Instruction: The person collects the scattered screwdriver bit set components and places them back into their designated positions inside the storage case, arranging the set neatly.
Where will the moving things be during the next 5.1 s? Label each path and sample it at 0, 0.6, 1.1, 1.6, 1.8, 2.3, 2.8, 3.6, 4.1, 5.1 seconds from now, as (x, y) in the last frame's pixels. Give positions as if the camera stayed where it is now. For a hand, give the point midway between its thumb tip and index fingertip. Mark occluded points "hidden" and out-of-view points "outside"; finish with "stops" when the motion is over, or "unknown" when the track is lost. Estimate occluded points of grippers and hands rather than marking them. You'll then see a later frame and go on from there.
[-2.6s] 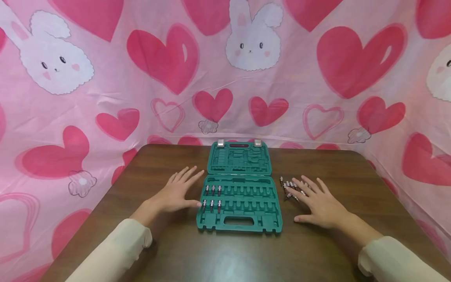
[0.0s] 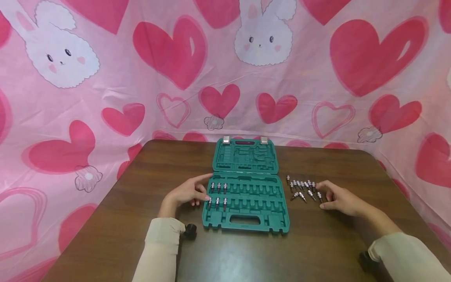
chrome socket with dark screwdriver bit: (320, 197) (320, 197) (320, 197) (322, 196) (323, 198) (325, 197) (317, 189) (300, 180) (287, 183) (269, 183)
right hand: (320, 199) (321, 199) (322, 200) (321, 200) (323, 201) (327, 199) (319, 191) (302, 182) (287, 185) (268, 184)

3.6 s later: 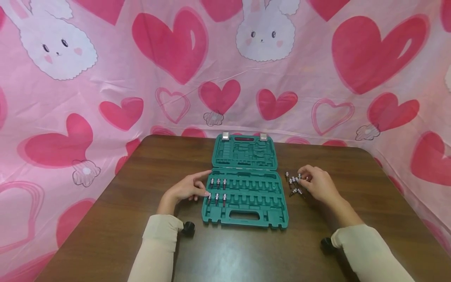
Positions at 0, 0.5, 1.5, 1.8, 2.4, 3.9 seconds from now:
chrome socket with dark screwdriver bit: (300, 177) (286, 180) (269, 180) (264, 181) (255, 183) (232, 182)
right hand: (301, 179) (286, 182) (268, 181) (263, 183) (253, 185) (229, 183)

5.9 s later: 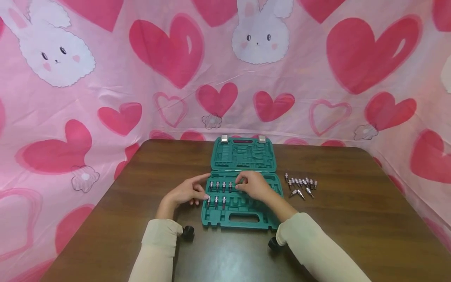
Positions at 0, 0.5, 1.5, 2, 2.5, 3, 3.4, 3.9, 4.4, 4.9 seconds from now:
chrome socket with dark screwdriver bit: (309, 192) (309, 192) hidden hidden hidden (307, 189) (307, 190) (308, 190) (305, 189) (296, 184)
right hand: (235, 188) (248, 186) (287, 182) (296, 185) (303, 189) (306, 191) (306, 192) (309, 193) (307, 191) (298, 186)

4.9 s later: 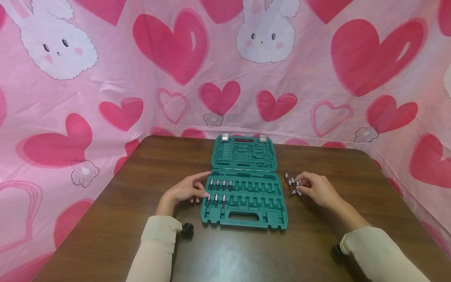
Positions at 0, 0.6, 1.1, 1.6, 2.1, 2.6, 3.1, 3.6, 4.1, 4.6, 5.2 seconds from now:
chrome socket with dark screwdriver bit: (297, 184) (280, 178) (265, 176) (257, 177) (249, 182) (238, 187) (234, 188) (233, 193) (232, 198) stops
right hand: (299, 187) (279, 181) (264, 178) (257, 179) (247, 185) (236, 190) (233, 192) (232, 196) stops

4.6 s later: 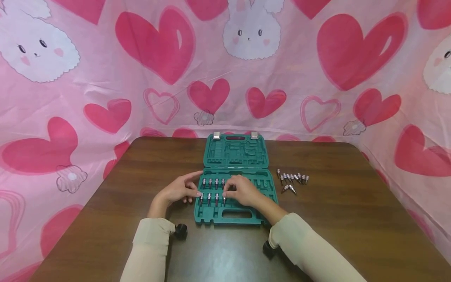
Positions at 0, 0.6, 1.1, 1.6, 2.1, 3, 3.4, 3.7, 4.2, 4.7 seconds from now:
right hand: (223, 196) (223, 195) (222, 195) (230, 194) (242, 189) (265, 193) (274, 190) (280, 190) (288, 190) (291, 191)

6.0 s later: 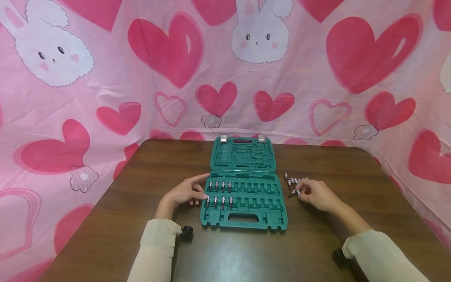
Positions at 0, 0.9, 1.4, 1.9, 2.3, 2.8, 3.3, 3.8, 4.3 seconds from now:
chrome socket with silver screwdriver bit: (299, 193) (284, 186) (279, 184) (272, 184) (262, 185) (254, 187) (249, 187) (244, 188) (242, 188)
right hand: (300, 195) (284, 189) (279, 187) (272, 186) (261, 188) (253, 189) (248, 189) (243, 190) (241, 191)

